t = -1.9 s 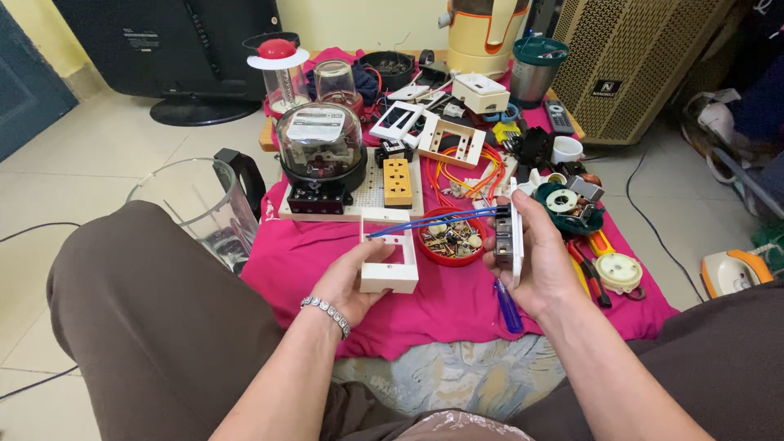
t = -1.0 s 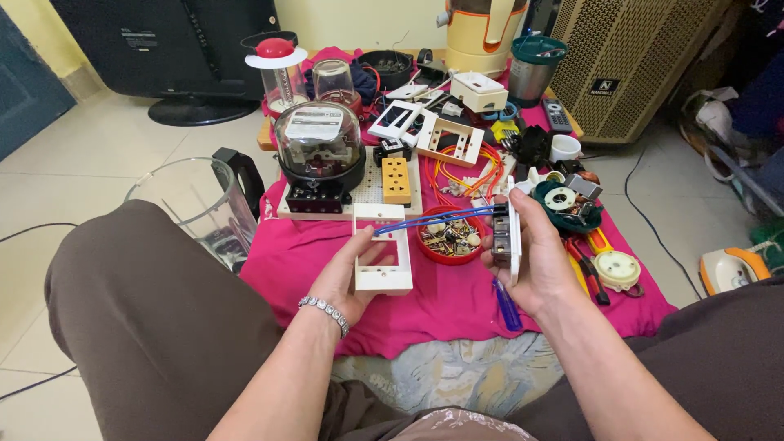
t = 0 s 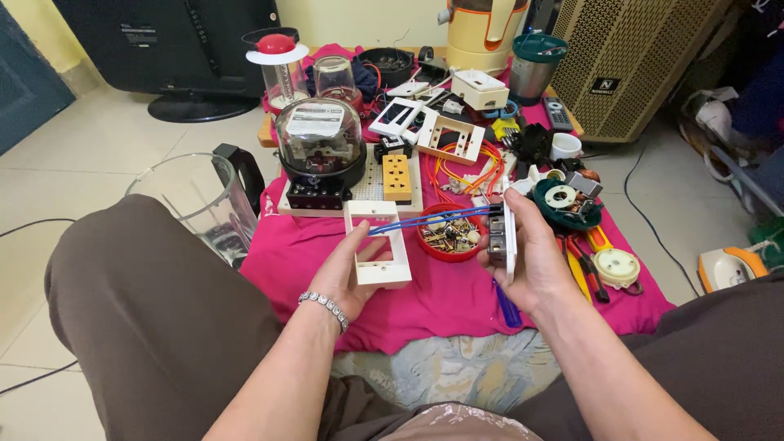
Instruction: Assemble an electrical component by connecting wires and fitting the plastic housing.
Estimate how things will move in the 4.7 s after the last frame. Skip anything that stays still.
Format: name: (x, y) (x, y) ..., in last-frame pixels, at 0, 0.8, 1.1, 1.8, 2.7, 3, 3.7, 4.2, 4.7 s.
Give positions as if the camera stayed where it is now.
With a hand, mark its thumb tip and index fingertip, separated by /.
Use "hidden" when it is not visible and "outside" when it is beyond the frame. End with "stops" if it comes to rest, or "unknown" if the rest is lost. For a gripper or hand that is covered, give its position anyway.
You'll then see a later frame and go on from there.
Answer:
white socket faceplate with blue wires: (503, 235) (503, 237) (503, 238) (500, 241) (510, 231) (511, 227) (511, 226) (525, 228) (517, 225)
right hand: (511, 187)/(492, 203) (511, 187)/(493, 201) (510, 188)/(492, 203) (507, 192)/(488, 206) (521, 183)/(498, 192) (516, 186)/(503, 184) (506, 192)/(502, 162) (535, 182)/(511, 211) (525, 176)/(515, 206)

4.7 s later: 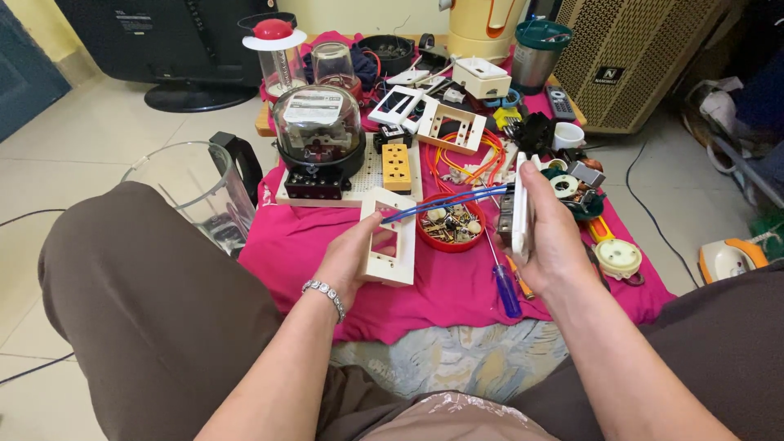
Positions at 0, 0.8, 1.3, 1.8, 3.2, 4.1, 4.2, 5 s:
cream plastic mounting box: (388, 236) (404, 240) (405, 231) (403, 214) (432, 218) (435, 222) (436, 221) (423, 215)
white socket faceplate with blue wires: (518, 211) (452, 237) (440, 234) (430, 218) (448, 237) hidden hidden (438, 230)
left hand: (379, 210)/(375, 222) (409, 234)/(401, 213) (418, 224)/(413, 199) (444, 257)/(399, 196) (431, 233)/(401, 189) (445, 265)/(426, 212) (444, 266)/(427, 212) (421, 252)/(415, 190)
right hand: (528, 160)/(516, 191) (431, 217)/(460, 169) (415, 217)/(463, 172) (424, 211)/(454, 176) (449, 214)/(438, 199) (439, 228)/(433, 211) (435, 228)/(433, 207) (412, 232)/(426, 193)

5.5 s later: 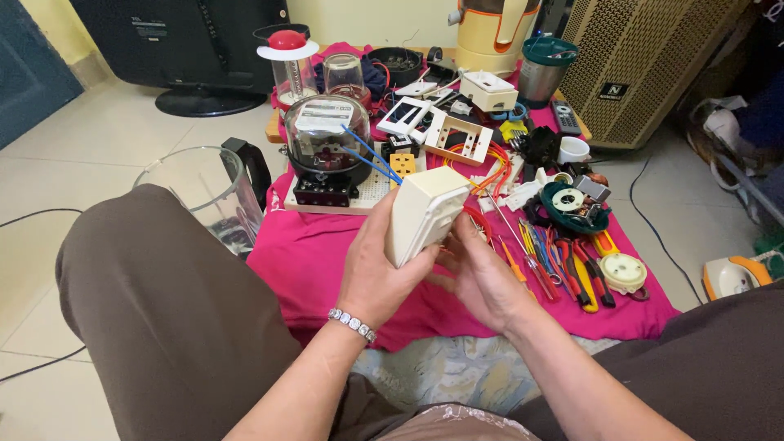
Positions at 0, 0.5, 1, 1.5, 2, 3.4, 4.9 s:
cream plastic mounting box: (415, 213) (409, 210) (399, 216) (388, 221) (388, 218) (377, 234) (459, 276)
white socket faceplate with blue wires: (437, 224) (434, 223) (423, 228) (410, 236) (405, 233) (394, 253) (461, 295)
red bowl of screws: (467, 229) (467, 229) (467, 229) (467, 229) (467, 229) (454, 236) (450, 240)
left hand: (439, 252)/(403, 186) (439, 252)/(397, 185) (428, 231)/(393, 194) (418, 222)/(385, 198) (412, 217)/(385, 200) (409, 236)/(376, 219) (458, 308)/(461, 254)
right hand: (468, 212)/(436, 207) (448, 232)/(435, 205) (440, 238)/(430, 216) (418, 250)/(414, 219) (414, 250)/(414, 218) (458, 268)/(459, 258) (465, 225)/(456, 226)

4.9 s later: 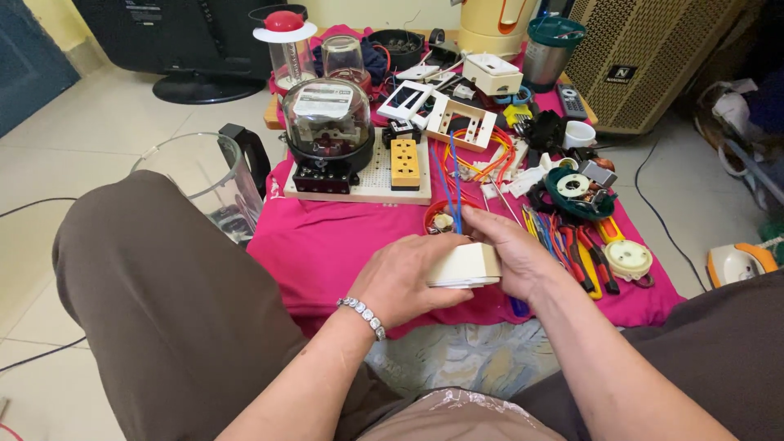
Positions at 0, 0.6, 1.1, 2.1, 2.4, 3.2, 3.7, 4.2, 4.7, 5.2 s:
cream plastic mounting box: (463, 263) (468, 277) (473, 292) (479, 296) (472, 292) (470, 283) (467, 278) (416, 229) (417, 241) (392, 225)
white socket faceplate with blue wires: (466, 283) (469, 297) (475, 311) (482, 317) (474, 311) (474, 304) (473, 298) (423, 246) (430, 254) (411, 240)
left hand: (462, 296)/(466, 240) (472, 304)/(480, 252) (473, 320)/(483, 273) (476, 330)/(490, 281) (471, 324)/(481, 275) (474, 315)/(482, 268) (471, 312)/(474, 263) (426, 258)/(422, 204) (428, 266)/(411, 223) (424, 228)/(389, 201)
right hand: (470, 211)/(460, 211) (469, 218)/(463, 216) (464, 221)/(478, 234) (487, 217)/(485, 210) (469, 220)/(479, 227) (465, 229)/(462, 236) (457, 223)/(455, 230) (445, 214)/(436, 198) (436, 228)/(423, 227) (425, 231)/(419, 215)

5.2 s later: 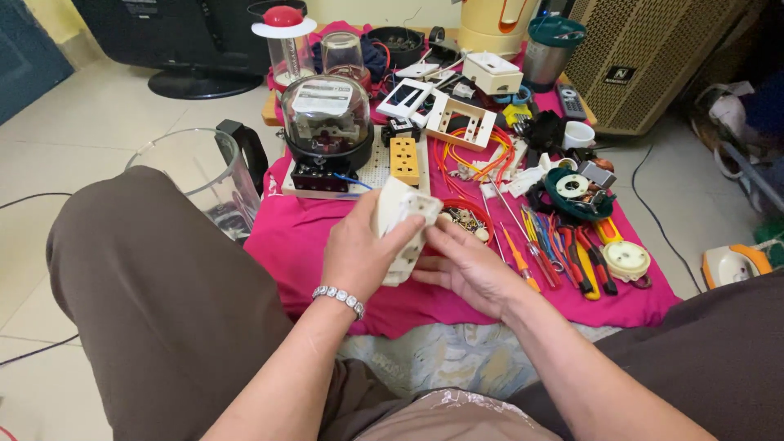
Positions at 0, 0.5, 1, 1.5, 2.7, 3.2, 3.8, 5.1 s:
white socket faceplate with blue wires: (410, 236) (396, 235) (394, 230) (394, 232) (395, 229) (403, 229) (401, 233) (411, 236)
left hand: (424, 224)/(389, 197) (394, 199)/(378, 195) (401, 205)/(378, 195) (399, 203)/(375, 194) (408, 209)/(380, 197) (421, 218)/(387, 195) (418, 224)/(379, 200) (423, 233)/(389, 206)
right hand: (425, 227)/(419, 211) (413, 228)/(410, 215) (407, 229)/(409, 210) (407, 229)/(408, 210) (408, 229)/(408, 210) (417, 231)/(422, 214) (491, 268)/(476, 263) (464, 257)/(470, 258)

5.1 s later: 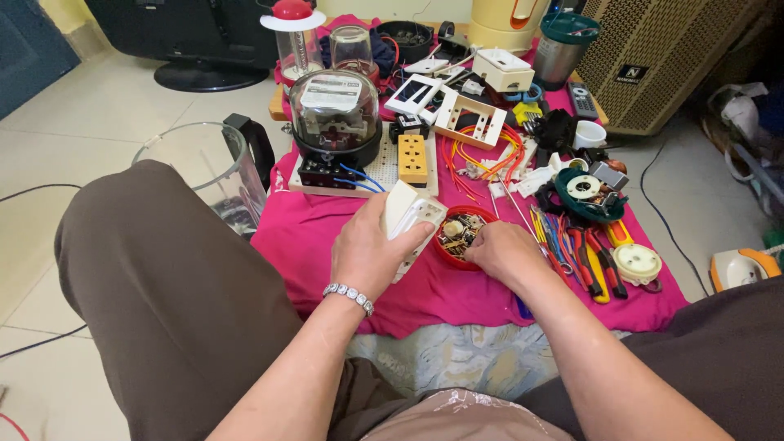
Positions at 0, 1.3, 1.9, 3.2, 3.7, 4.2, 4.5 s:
left hand: (431, 232)/(396, 204) (428, 219)/(391, 198) (428, 227)/(390, 195) (429, 240)/(397, 195) (429, 229)/(396, 194) (415, 218)/(389, 198) (415, 216)/(387, 195)
right hand: (470, 257)/(476, 258) (441, 218)/(437, 207) (437, 210)/(439, 214) (441, 215)/(450, 229) (437, 220)/(436, 209) (434, 218)/(429, 207) (441, 214)/(438, 204)

